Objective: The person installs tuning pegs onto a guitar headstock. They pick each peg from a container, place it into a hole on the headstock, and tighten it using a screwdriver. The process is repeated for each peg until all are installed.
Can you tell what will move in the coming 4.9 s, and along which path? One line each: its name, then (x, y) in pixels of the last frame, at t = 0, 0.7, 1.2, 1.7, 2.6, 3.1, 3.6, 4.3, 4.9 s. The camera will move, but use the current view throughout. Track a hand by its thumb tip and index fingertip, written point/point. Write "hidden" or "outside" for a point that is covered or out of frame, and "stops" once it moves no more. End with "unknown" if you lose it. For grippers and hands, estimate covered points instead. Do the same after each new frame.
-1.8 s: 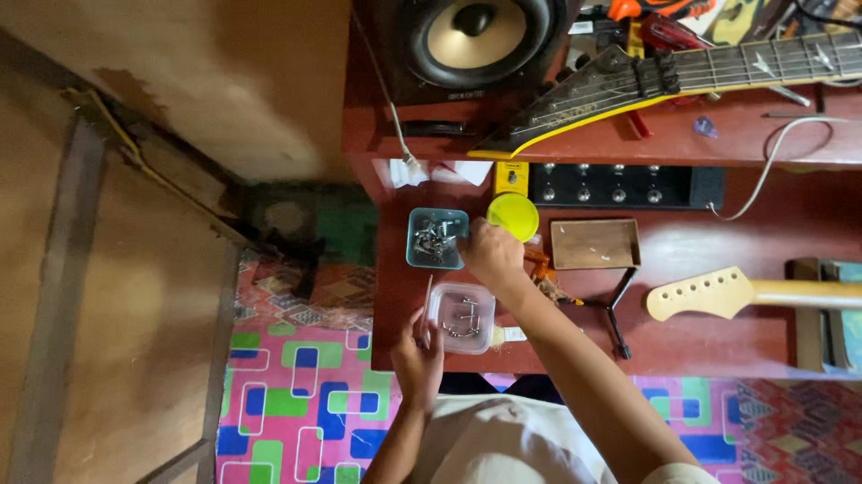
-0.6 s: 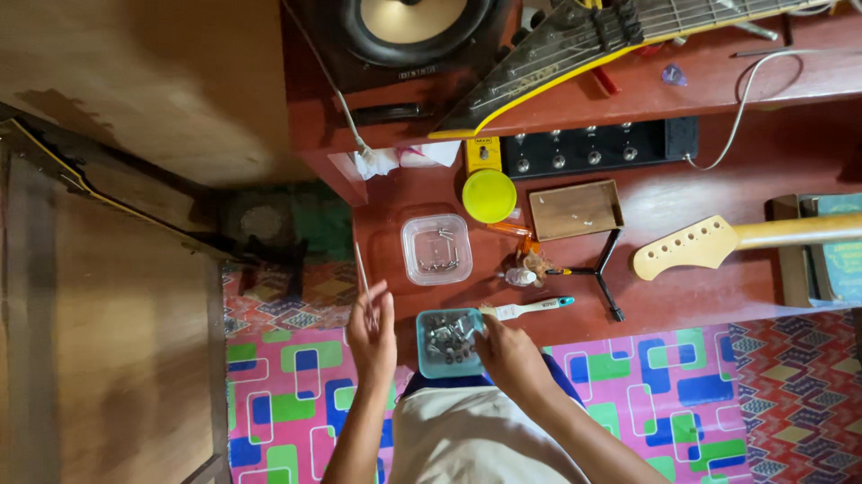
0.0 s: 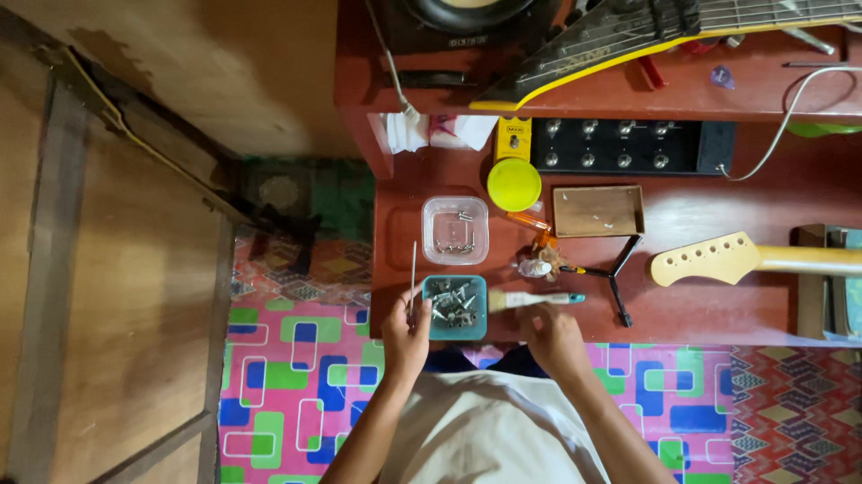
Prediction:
blue plastic container of tuning pegs: (454, 307) (468, 293) stops
red-handled screwdriver: (412, 301) (410, 294) (398, 291) (415, 266) hidden hidden hidden hidden hidden
chrome tuning peg: hidden hidden hidden hidden (758, 231) (728, 235) (719, 232) (708, 235) (738, 232)
left hand: (427, 303)/(423, 285) (408, 300)/(413, 288) (397, 305)/(395, 281) (419, 273)/(417, 259) (467, 276)/(465, 267) (776, 237)/(775, 218) (765, 240)/(768, 229) (764, 238)/(765, 234) (786, 245)/(782, 231)
right hand: (524, 316)/(519, 315) (485, 300)/(476, 304) (485, 291)/(466, 285) (480, 300)/(475, 286) (786, 248)/(790, 234) (769, 244)/(770, 234) (760, 247)/(754, 232) (754, 247)/(739, 231) (772, 253)/(765, 238)

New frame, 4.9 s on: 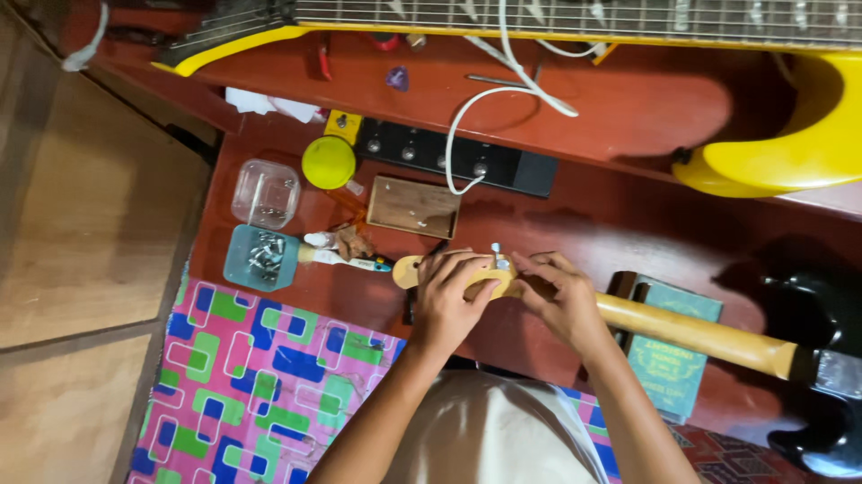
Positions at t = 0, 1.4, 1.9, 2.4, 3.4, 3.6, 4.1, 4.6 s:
left hand: (500, 278)/(491, 262) (216, 279)/(216, 275) (210, 276)/(205, 273) (159, 292)/(162, 271) (506, 338)/(510, 335) (517, 335)/(522, 332) (501, 278)/(505, 271) (499, 266)/(504, 261)
right hand: (510, 286)/(513, 270) (304, 270)/(292, 279) (304, 265)/(294, 274) (198, 305)/(214, 296) (522, 359)/(513, 345) (523, 358)/(520, 343) (523, 282)/(526, 278) (508, 278)/(516, 269)

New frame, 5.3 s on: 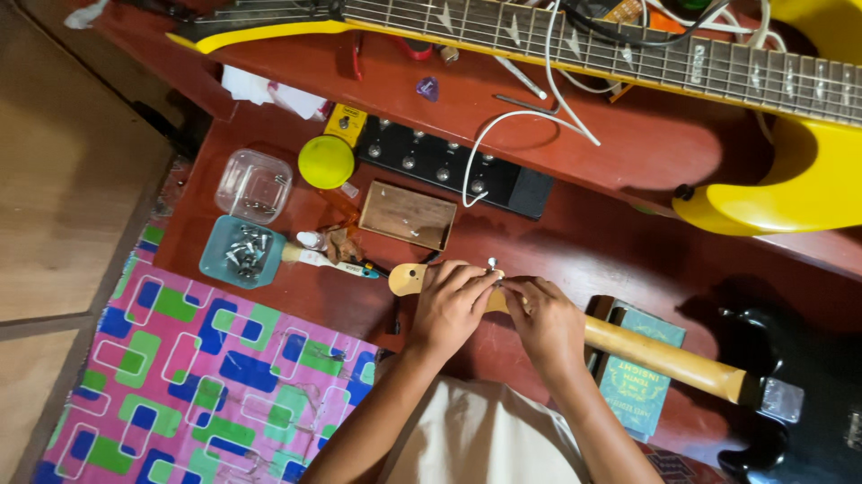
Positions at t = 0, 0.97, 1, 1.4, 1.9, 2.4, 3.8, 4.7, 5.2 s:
red-handled screwdriver: hidden hidden hidden hidden hidden (181, 231) (607, 351) (582, 305) (582, 303)
left hand: (491, 285)/(500, 277) (398, 328)/(389, 331) (397, 330)/(388, 331) (407, 325)/(396, 326) (226, 312)/(231, 298) (197, 248)/(194, 223) (495, 291)/(495, 266) stops
right hand: (505, 294)/(504, 287) (508, 344)/(504, 341) (502, 351)/(498, 350) (421, 358)/(416, 348) (340, 345)/(341, 326) (207, 349)/(216, 330) (605, 336)/(571, 336) (571, 294)/(548, 305) (566, 292)/(547, 303)

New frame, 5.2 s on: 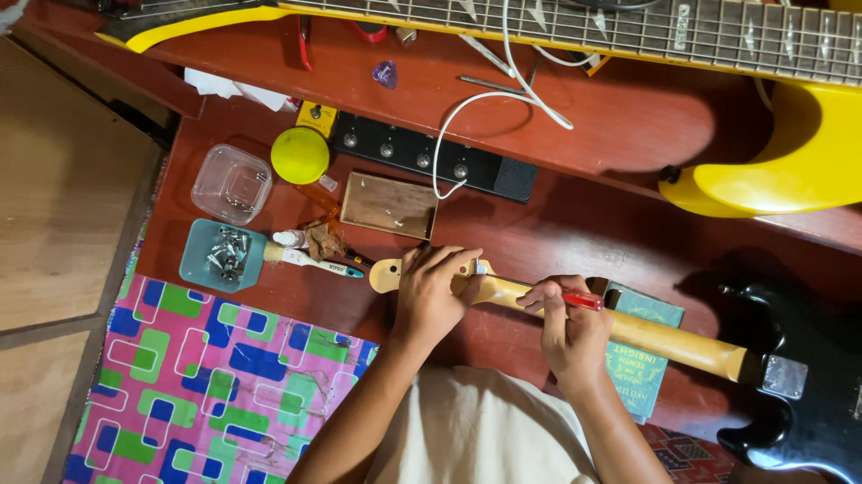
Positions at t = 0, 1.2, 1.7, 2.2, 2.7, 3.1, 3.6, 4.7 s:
red-handled screwdriver: (568, 297) (536, 281) (530, 287) (523, 281) (537, 281) (539, 260) (546, 271) (538, 276)
left hand: (481, 279)/(483, 254) (546, 297)/(556, 275) (546, 304)/(555, 281) (548, 293)/(543, 274) (551, 293)/(561, 271) (547, 273)/(567, 253) (544, 280)/(560, 265) (555, 300)/(561, 276)
right hand: (552, 285)/(534, 297) (531, 289)/(529, 293) (526, 286)/(539, 286) (513, 290)/(519, 274) (525, 290)/(522, 287) (532, 281)/(534, 268) (526, 278)/(533, 282) (531, 282)/(545, 286)

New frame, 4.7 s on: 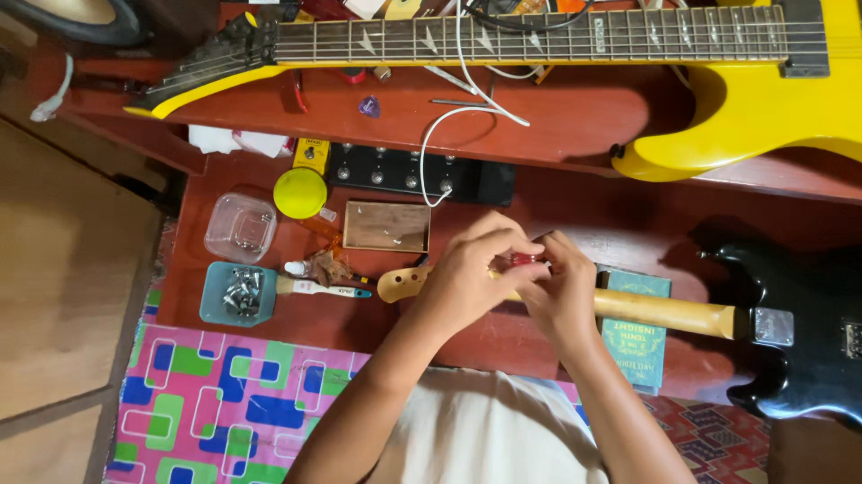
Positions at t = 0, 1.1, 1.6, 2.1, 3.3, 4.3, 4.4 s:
red-handled screwdriver: (524, 259) (508, 257) (141, 261) (177, 308) (379, 332) (431, 260) (432, 261)
chrome tuning peg: hidden hidden hidden hidden (408, 345) (453, 268) (453, 267)
left hand: (540, 274)/(541, 251) (515, 268)/(522, 241) (141, 264)/(172, 250) (186, 309)/(186, 312) (395, 352)/(408, 341) (454, 265)/(437, 259) (460, 267)/(444, 254)
right hand: (520, 269)/(533, 270) (501, 270)/(509, 266) (366, 334)/(367, 330) (248, 296)/(248, 303) (399, 358)/(414, 331) (519, 262)/(517, 248) (521, 262)/(519, 249)

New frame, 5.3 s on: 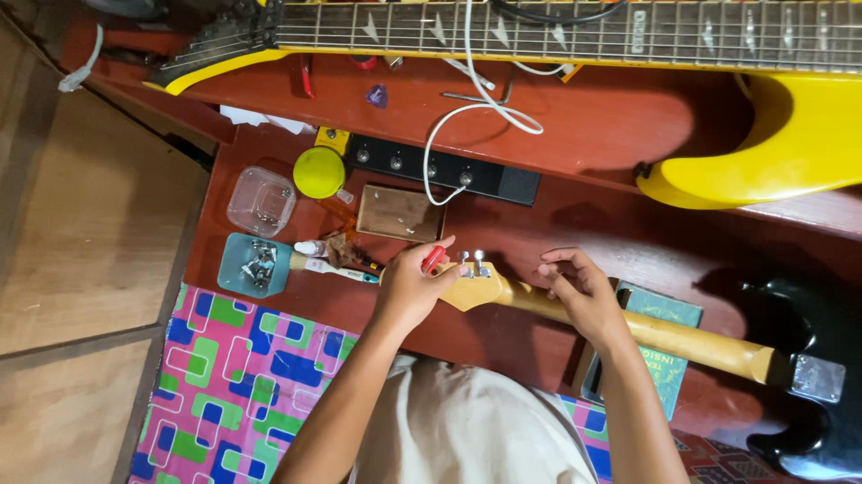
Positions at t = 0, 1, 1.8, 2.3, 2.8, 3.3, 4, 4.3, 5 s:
red-handled screwdriver: (432, 259) (199, 298) (224, 293) (219, 297) (188, 305) (145, 317) (408, 356) (433, 333) (432, 291)
left hand: (461, 272)/(454, 243) (206, 303)/(213, 276) (229, 292)/(225, 294) (230, 291)/(220, 295) (237, 296)/(238, 287) (171, 311)/(179, 300) (436, 355)/(438, 356) (462, 331)/(469, 328) (445, 279)/(456, 270)
right hand: (544, 272)/(545, 259) (282, 264)/(285, 265) (267, 268)/(268, 268) (253, 248)/(249, 257) (261, 248)/(259, 257) (202, 324)/(205, 330) (453, 365)/(451, 366) (479, 345)/(472, 327) (479, 291)/(479, 281)

